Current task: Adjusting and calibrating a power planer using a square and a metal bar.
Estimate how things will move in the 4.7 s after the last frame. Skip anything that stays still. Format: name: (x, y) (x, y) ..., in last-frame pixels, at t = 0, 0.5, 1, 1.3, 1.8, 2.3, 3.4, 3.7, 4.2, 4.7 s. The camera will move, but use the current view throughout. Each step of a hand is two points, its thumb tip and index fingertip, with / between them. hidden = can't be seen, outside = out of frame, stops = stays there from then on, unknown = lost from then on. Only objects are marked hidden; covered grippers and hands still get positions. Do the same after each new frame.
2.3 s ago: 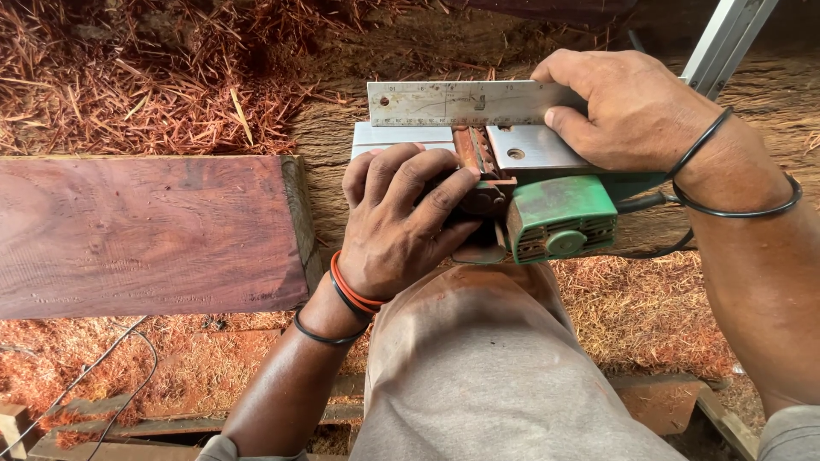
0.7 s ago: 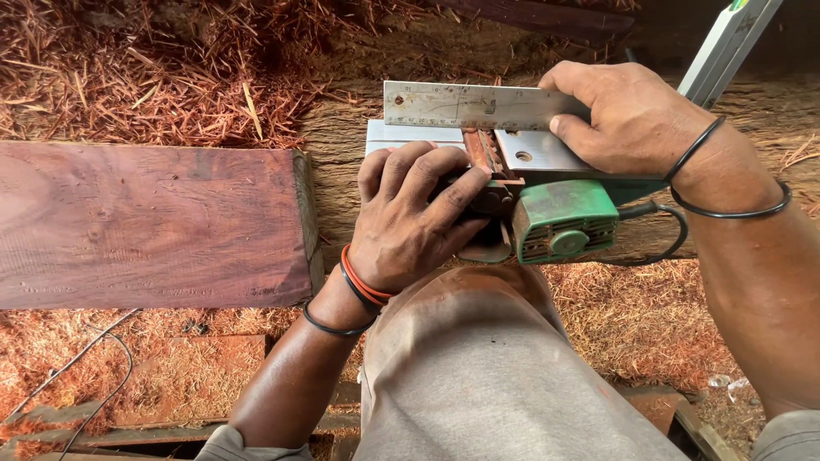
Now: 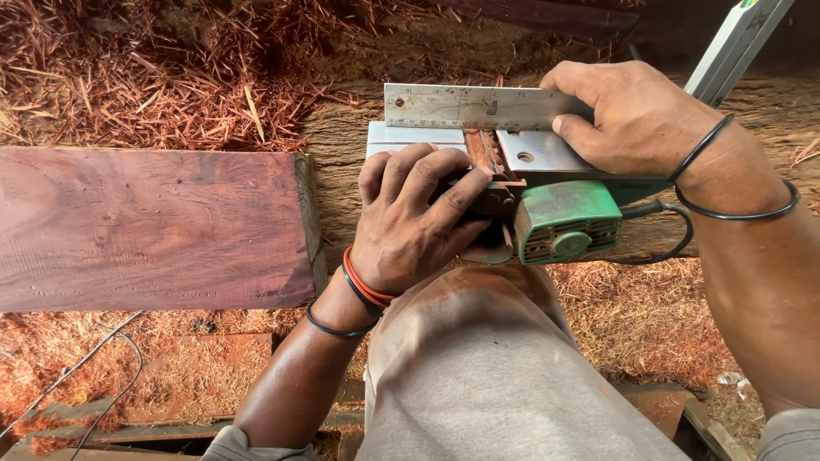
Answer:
right hand: (556, 122)/(544, 94) (558, 122)/(548, 96) (558, 120)/(549, 93) (558, 120)/(549, 93) (558, 119)/(552, 90) (558, 122)/(552, 92) (564, 122)/(571, 102) (564, 123)/(574, 103) (559, 126)/(569, 106) (561, 125)/(562, 100)

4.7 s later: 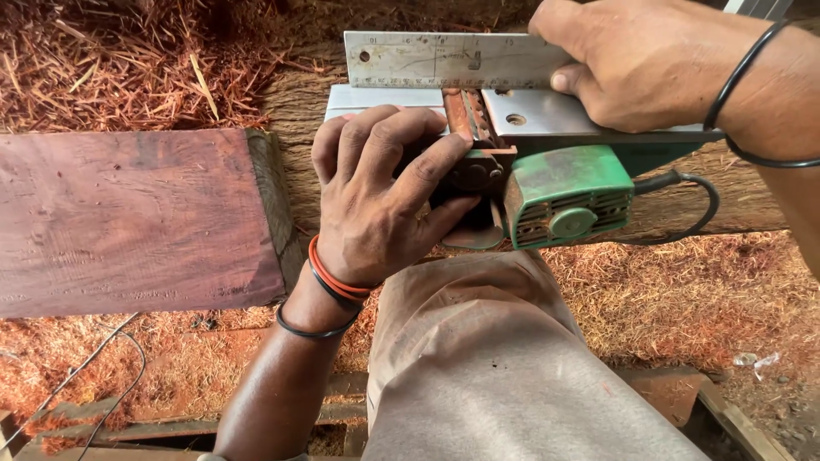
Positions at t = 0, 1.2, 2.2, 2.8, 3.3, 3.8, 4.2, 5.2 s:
metal try square with level: (515, 60) (515, 64) (610, 66) (608, 62) (597, 13) (513, 51) (513, 56) (505, 58)
green electric power planer: (523, 149) (521, 142) (521, 141) (522, 142) (521, 143) (516, 134) stops
left hand: (469, 194)/(461, 141) (470, 191)/(466, 131) (468, 191)/(453, 134) (467, 191)/(453, 138) (463, 193)/(451, 141) (457, 188)/(457, 129) stops
right hand: (555, 77)/(556, 47) (557, 76)/(548, 44) (690, 65)/(627, 20) (705, 49)/(631, 9) (670, 32)/outside (557, 63)/(545, 33) (558, 66)/(548, 29) (552, 69)/(536, 33)

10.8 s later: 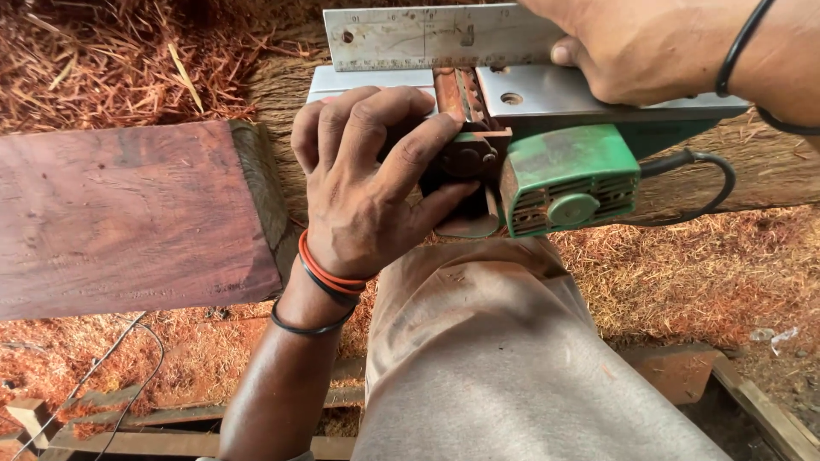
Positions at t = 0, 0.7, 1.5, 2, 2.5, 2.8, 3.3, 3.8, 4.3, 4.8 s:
metal try square with level: (506, 35) (495, 50) (491, 49) (490, 53) (491, 55) (493, 54) (489, 52) stops
green electric power planer: (518, 129) (518, 135) (505, 136) (498, 140) stops
left hand: (462, 186)/(450, 126) (462, 187)/(455, 125) (458, 189)/(439, 127) (457, 192)/(436, 129) stops
right hand: (551, 54)/(542, 26) (540, 60)/(547, 42) (542, 62)/(543, 33) (541, 67)/(539, 37) (541, 70)/(533, 34) (547, 68)/(542, 39) (539, 68)/(531, 35) (538, 68)/(525, 30) (541, 69)/(532, 33) (524, 75)/(524, 43)

